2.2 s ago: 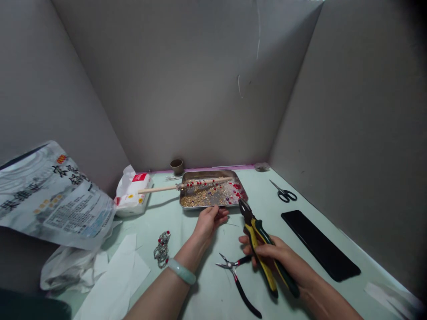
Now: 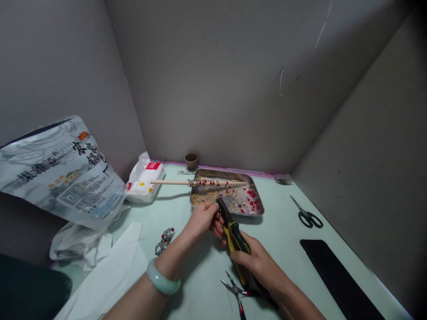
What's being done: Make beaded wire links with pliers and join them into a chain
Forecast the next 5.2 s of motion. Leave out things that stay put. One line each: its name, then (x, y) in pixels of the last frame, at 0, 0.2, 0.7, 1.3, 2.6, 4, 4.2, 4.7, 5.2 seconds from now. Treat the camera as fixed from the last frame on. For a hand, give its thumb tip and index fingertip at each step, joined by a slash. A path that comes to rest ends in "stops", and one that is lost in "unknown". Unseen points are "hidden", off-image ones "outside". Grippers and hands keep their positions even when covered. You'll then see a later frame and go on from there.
small beaded wire link: (218, 206) (218, 205) (217, 204) (218, 205) (215, 209) (212, 210) (214, 209) (211, 211) hidden
left hand: (222, 203)/(219, 216) (221, 205)/(219, 216) (220, 205)/(221, 218) (218, 205)/(218, 218) (217, 208)/(215, 217) (214, 210)/(209, 219) (220, 211)/(214, 222) (215, 211)/(211, 221) (224, 209)/(219, 220)
right hand: (233, 253)/(222, 233) (233, 254)/(222, 233) (227, 248)/(223, 240) (223, 250)/(224, 247) (226, 258)/(224, 249) (229, 265)/(224, 252) stops

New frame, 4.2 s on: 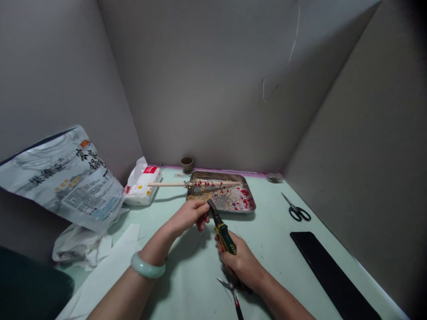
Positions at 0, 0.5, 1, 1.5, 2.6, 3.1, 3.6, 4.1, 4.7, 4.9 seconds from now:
left hand: (214, 207)/(209, 218) (209, 207)/(206, 217) (217, 205)/(213, 216) (214, 207)/(210, 217) (207, 206)/(204, 215) (218, 208)/(213, 220) (218, 209)/(216, 217) (215, 208)/(209, 218) (213, 207)/(209, 217) (219, 210)/(217, 217)

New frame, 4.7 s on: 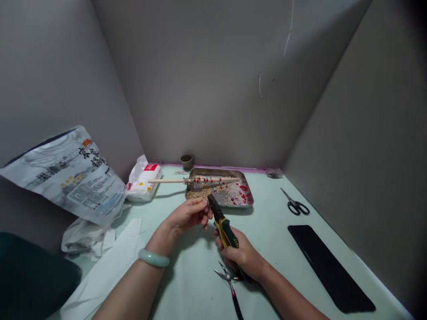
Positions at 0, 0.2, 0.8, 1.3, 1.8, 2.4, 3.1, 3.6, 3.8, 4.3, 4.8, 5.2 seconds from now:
yellow and green combination pliers: (227, 234) (227, 234) (226, 235) (227, 236) (227, 236) (222, 236) (223, 228) (227, 223) (228, 221) (226, 220) (223, 220) (222, 226)
left hand: (209, 201)/(206, 211) (215, 204)/(213, 211) (212, 202)/(209, 214) (212, 204)/(210, 214) (212, 203)/(210, 214) (209, 205)/(205, 214) (233, 223)/(225, 219) unknown
right hand: (223, 253)/(218, 239) (225, 253)/(220, 240) (223, 252)/(216, 238) (226, 253)/(213, 236) (223, 252)/(212, 236) (218, 251)/(215, 241) (213, 241)/(212, 231) unknown

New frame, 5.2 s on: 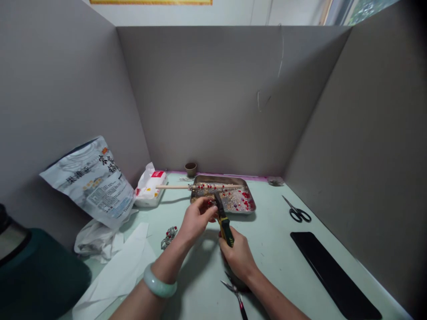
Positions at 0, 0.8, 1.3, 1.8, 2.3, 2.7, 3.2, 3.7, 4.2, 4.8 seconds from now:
yellow and green combination pliers: (226, 230) (225, 229) (224, 230) (225, 231) (225, 231) (225, 232) (227, 232) (260, 234) (262, 250) (267, 257)
small beaded wire link: (215, 203) (213, 204) (210, 204) (211, 205) (212, 205) (212, 206) (209, 207) (209, 209) (218, 225) (218, 235)
left hand: (217, 207)/(215, 202) (213, 205)/(213, 205) (212, 203)/(211, 206) (213, 205)/(213, 207) (213, 206)/(214, 206) (212, 207)/(213, 210) (210, 206)/(208, 208) (212, 210)/(207, 208) (222, 224)/(215, 225) (222, 236)/(216, 236)
right hand: (221, 237)/(221, 239) (221, 241)/(218, 238) (220, 242)/(218, 239) (220, 243)/(219, 240) (220, 245)/(219, 240) (220, 247)/(218, 242) (221, 248)/(220, 243) (251, 241)/(258, 247) (261, 253)/(265, 249) (269, 250)/(275, 258)

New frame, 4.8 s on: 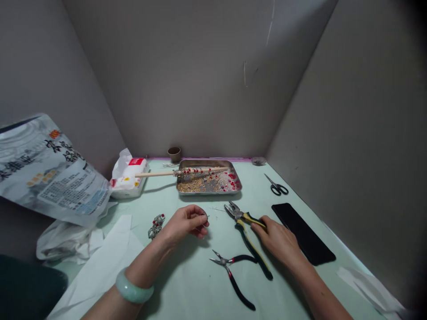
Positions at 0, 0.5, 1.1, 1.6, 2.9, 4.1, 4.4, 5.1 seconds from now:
small black and red needle-nose pliers: (233, 268) (232, 272) (183, 235) (179, 229) (196, 217) (197, 227) (200, 251) (192, 224)
small beaded wire link: (207, 217) (199, 225) (173, 222) (176, 209) (189, 204) (187, 203) (182, 201) (175, 201)
left hand: (211, 218)/(205, 218) (205, 226)/(197, 227) (176, 221)/(176, 226) (178, 208)/(181, 210) (190, 206)/(189, 202) (187, 201)/(186, 202) (182, 201)/(183, 203) (171, 196)/(179, 205)
right hand: (255, 223)/(259, 229) (233, 277)/(227, 266) (198, 218)/(185, 227) (189, 226)/(177, 227) (194, 215)/(188, 221) (197, 225)/(199, 241) (199, 255)/(202, 262) (203, 227)/(195, 229)

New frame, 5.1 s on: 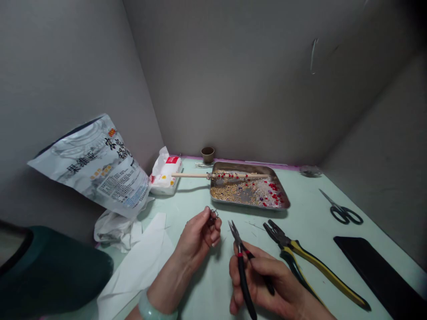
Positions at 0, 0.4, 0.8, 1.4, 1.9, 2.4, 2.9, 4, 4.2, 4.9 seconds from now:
small black and red needle-nose pliers: (246, 260) (252, 254) (246, 245) (250, 259) (250, 258) (250, 257) (249, 252) (249, 252) (252, 260) (241, 249)
small beaded wire link: (213, 213) (216, 215) (220, 219) (224, 227) (225, 227) (225, 228) (227, 225) (226, 231) (229, 243) (223, 223)
left hand: (211, 206)/(217, 218) (213, 212)/(218, 221) (217, 215)/(219, 226) (223, 225)/(226, 233) (225, 227)/(227, 235) (223, 226)/(226, 237) (226, 223)/(233, 231) (226, 223)/(229, 235) (230, 241)/(235, 233) (227, 223)/(219, 223)
right hand: (254, 261)/(238, 255) (256, 248)/(246, 259) (241, 242)/(242, 255) (246, 245)/(248, 256) (247, 245)/(239, 251) (246, 244)/(235, 253) (247, 242)/(239, 257) (245, 245)/(242, 264) (249, 258)/(249, 277) (239, 246)/(231, 259)

